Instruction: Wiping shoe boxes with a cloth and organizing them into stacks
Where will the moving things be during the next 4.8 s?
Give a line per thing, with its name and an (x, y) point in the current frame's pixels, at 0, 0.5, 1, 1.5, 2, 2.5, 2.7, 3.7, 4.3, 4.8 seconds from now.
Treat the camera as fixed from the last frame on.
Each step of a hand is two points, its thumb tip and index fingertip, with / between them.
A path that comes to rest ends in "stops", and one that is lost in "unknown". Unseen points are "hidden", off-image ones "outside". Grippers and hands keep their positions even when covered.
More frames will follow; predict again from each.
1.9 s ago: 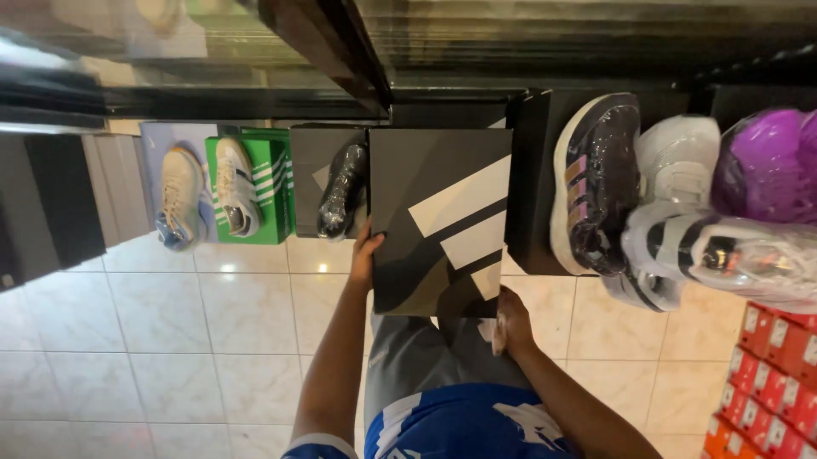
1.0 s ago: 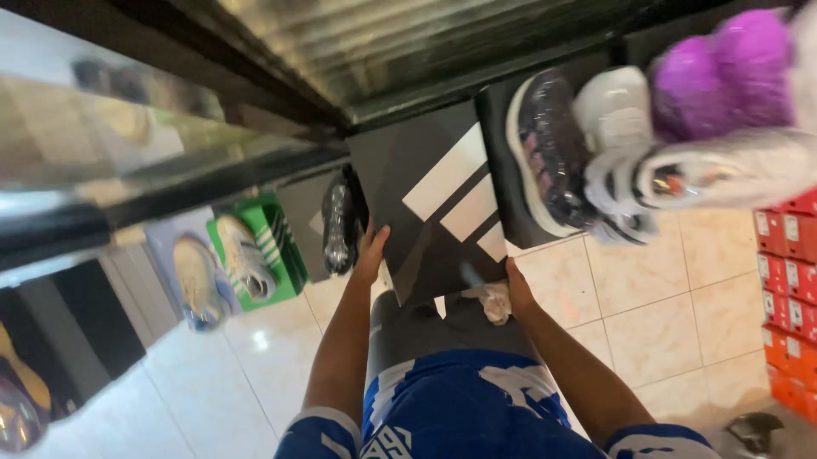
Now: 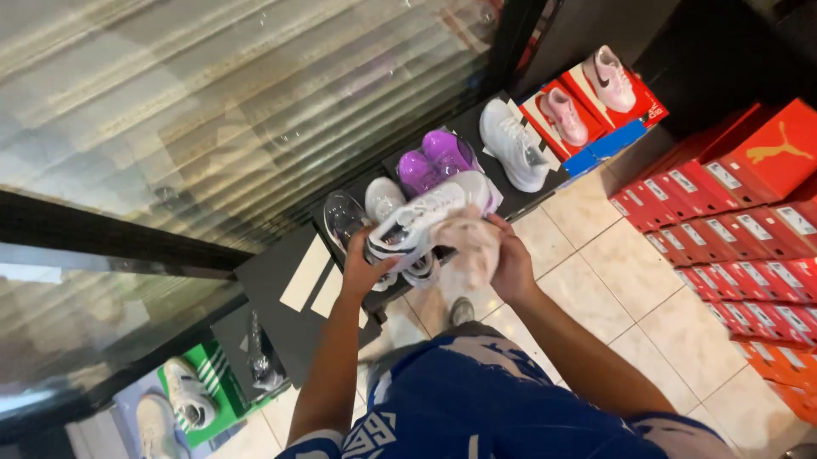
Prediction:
pale pink cloth: (467, 249) (481, 144) (513, 92) (538, 156) (643, 50) (587, 9) (549, 149) (513, 113) (535, 96) (469, 73)
white sneaker with black heel stripes: (424, 219) (484, 179) (528, 150) (554, 206) (540, 111) (534, 140) (530, 101) (540, 164) (553, 130) (506, 173)
left hand: (402, 261)/(380, 235) (453, 224)/(424, 216) (470, 233)/(433, 225) (434, 253)/(422, 228) (419, 219)/(451, 196) (429, 229)/(455, 201) (432, 220)/(445, 190) (433, 172)/(425, 149) (477, 218)/(422, 176) (492, 217)/(440, 179)
right hand: (499, 238)/(490, 215) (490, 171)/(482, 147) (522, 119)/(514, 99) (572, 149)/(530, 150) (576, 139)/(598, 100) (593, 51)/(605, 1) (525, 186)/(532, 142) (516, 182)/(499, 172) (537, 123)/(528, 109) (481, 131)/(482, 134)

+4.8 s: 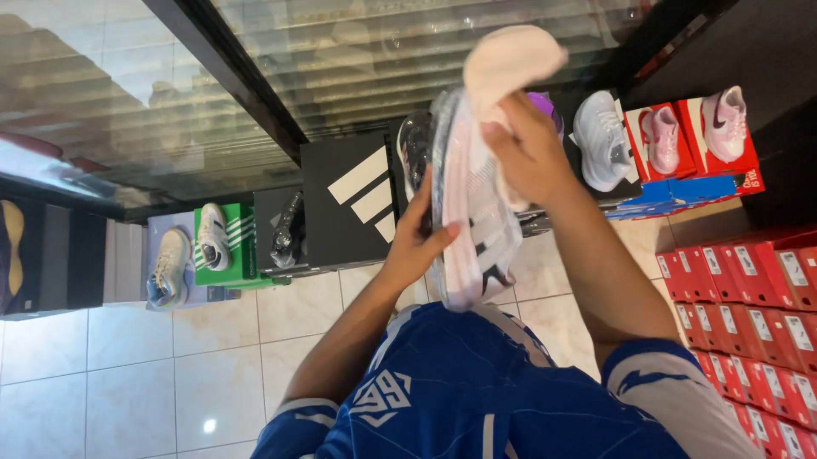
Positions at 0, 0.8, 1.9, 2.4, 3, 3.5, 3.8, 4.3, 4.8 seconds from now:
pale pink cloth: (508, 77) (481, 193) (444, 240) (449, 244) (686, 237) (612, 206) (572, 220) (548, 216) (581, 226)
white sneaker with black heel stripes: (470, 210) (431, 181) (426, 179) (402, 180) (407, 220) stops
white sneaker: (500, 122) (500, 122) (500, 122) (500, 122) (500, 122) (500, 122) (505, 177) (550, 174) (570, 182)
left hand: (461, 227)/(432, 166) (400, 198)/(399, 183) (429, 183)/(408, 177) (400, 190)/(386, 181) (659, 216)/(660, 203) (554, 186)/(541, 170) (503, 220)/(472, 200) (541, 226)/(505, 199) (514, 199)/(523, 186)
right hand: (491, 140)/(491, 143) (478, 195)/(471, 190) (447, 214)/(462, 212) (455, 227)/(460, 219) (707, 238)/(707, 225) (623, 199)/(615, 180) (573, 212)/(558, 194) (563, 176)/(544, 176) (597, 177)/(567, 173)

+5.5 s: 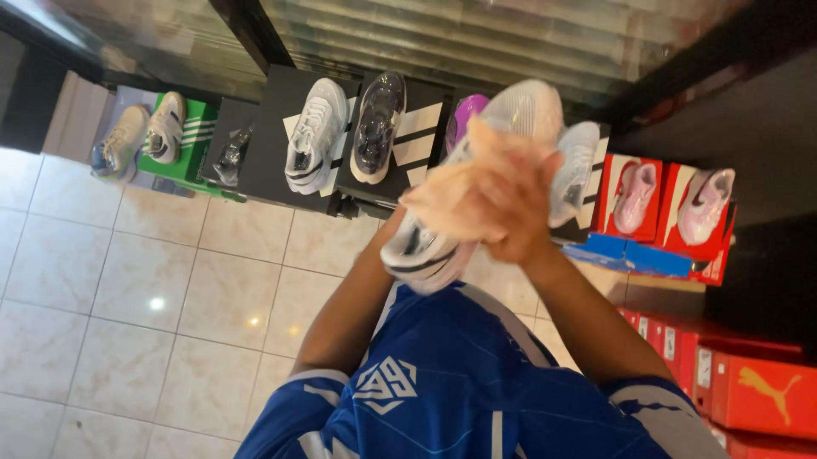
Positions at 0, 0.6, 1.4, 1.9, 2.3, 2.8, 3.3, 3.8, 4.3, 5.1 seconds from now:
pale pink cloth: (462, 191) (502, 89) (243, 83) (131, 129) (161, 50) (191, 38) (180, 111) (322, 30) (230, 31) (309, 200)
white sneaker: (475, 185) (426, 184) (239, 171) (236, 151) (241, 149) (231, 126) (239, 62) (244, 78) (272, 161) (249, 126)
left hand: (427, 182)/(456, 166) (380, 212)/(412, 147) (236, 177)/(292, 118) (252, 161)/(289, 125) (242, 165)/(276, 140) (236, 125)/(257, 85) (212, 103)/(248, 58) (224, 123)/(245, 81) (290, 184)/(296, 135) (222, 165)/(226, 113)
right hand: (488, 231)/(473, 178) (520, 128)/(533, 91) outside (145, 204)/(117, 168) (185, 99)/(185, 94) (228, 122)/(215, 89) (194, 179)/(184, 159) (288, 125)/(317, 77) (260, 80)/(249, 40) (295, 143)/(333, 109)

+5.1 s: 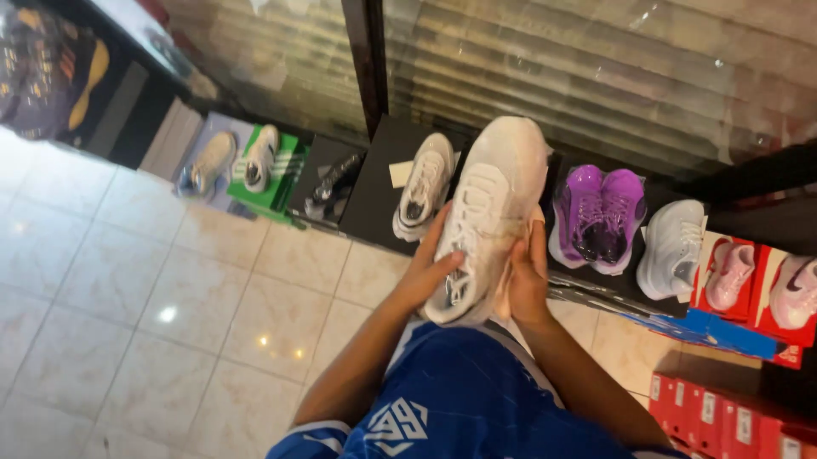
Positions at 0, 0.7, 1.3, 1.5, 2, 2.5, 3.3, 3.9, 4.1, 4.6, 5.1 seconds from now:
pale pink cloth: (506, 283) (438, 278) (393, 236) (390, 231) (327, 203) (354, 166) (355, 134) (285, 200) (276, 170) (115, 125) outside
white sneaker: (488, 219) (371, 221) (371, 178) (377, 177) (349, 140) stops
black plastic-wrapped shoe: (333, 185) (333, 185) (333, 185) (333, 185) (333, 185) (301, 93) (336, 68) (186, 100) (115, 178) outside outside
left hand: (467, 249)/(452, 200) (383, 245)/(344, 214) (374, 196)/(360, 173) (380, 197)/(368, 171) (323, 214)/(324, 196) (331, 158)/(330, 153) (351, 140)/(352, 128) (260, 136)/(303, 166) (229, 189)/(266, 196) (121, 167)/(162, 150) (66, 135)/(43, 133)
right hand: (515, 237)/(536, 211) (433, 263)/(432, 242) (390, 234)/(396, 222) (386, 223)/(395, 211) (328, 211)/(327, 192) (344, 175)/(364, 155) (342, 118)/(378, 130) (229, 235)/(274, 203) (234, 201)/(254, 172) (91, 172)/(102, 148) outside

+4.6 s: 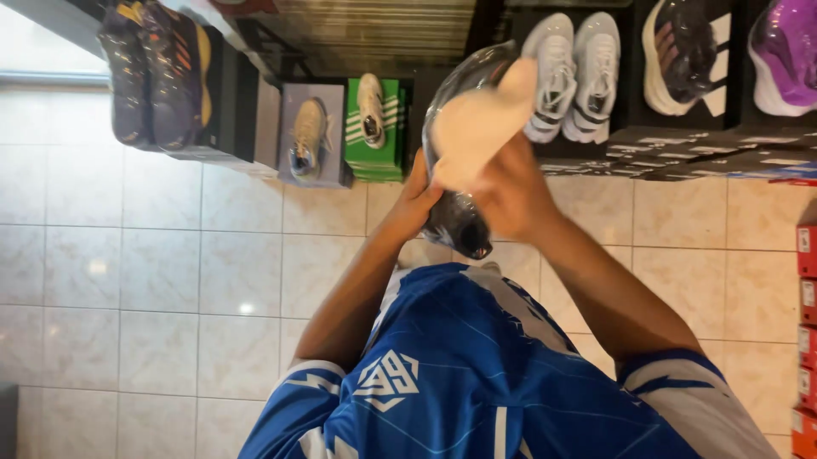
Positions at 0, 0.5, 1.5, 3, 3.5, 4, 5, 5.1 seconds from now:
pale pink cloth: (479, 125) (359, 192) (562, 128) (449, 94) (443, 114) (439, 133) (391, 125) (388, 127)
black plastic-wrapped shoe: (462, 153) (370, 123) (501, 148) (420, 92) (416, 147) (405, 140) (374, 124) (372, 125)
left hand: (443, 175)/(453, 145) (369, 169)/(341, 177) (450, 166)/(478, 153) (398, 94)/(395, 78) (397, 141)/(405, 123) (373, 145)/(380, 121) (385, 133)/(364, 113) (383, 132)/(362, 112)
right hand: (468, 184)/(464, 156) (358, 218)/(362, 206) (565, 141)/(582, 111) (445, 109)/(455, 88) unknown

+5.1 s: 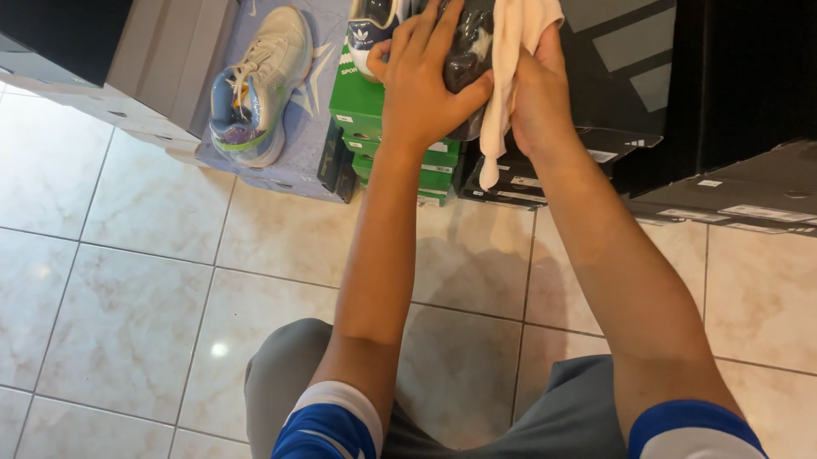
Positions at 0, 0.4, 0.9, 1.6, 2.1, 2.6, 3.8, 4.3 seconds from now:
pale pink cloth: (513, 64) (501, 69) (655, 80) (740, 19) (737, 86) (738, 360) (569, 301) (557, 319)
black plastic-wrapped shoe: (470, 57) (457, 49) (451, 170) stops
black shoe box with gray stripes: (603, 70) (603, 70) (600, 68) outside (506, 149) (571, 330) (551, 297) (530, 326)
left hand: (496, 76)/outside (483, 67)/(449, 5) (576, 105)/(533, 53) (571, 37)/outside (345, 154)/(352, 107) (461, 269)/(486, 232) (509, 259)/(491, 241) (494, 278)/(465, 268)
right hand: (512, 43)/(515, 1) (514, 36)/(512, 4) (689, 40)/(690, 22) outside (768, 67)/(733, 44) (739, 342)/(713, 306) (543, 328)/(554, 293) (548, 292)/(556, 280)

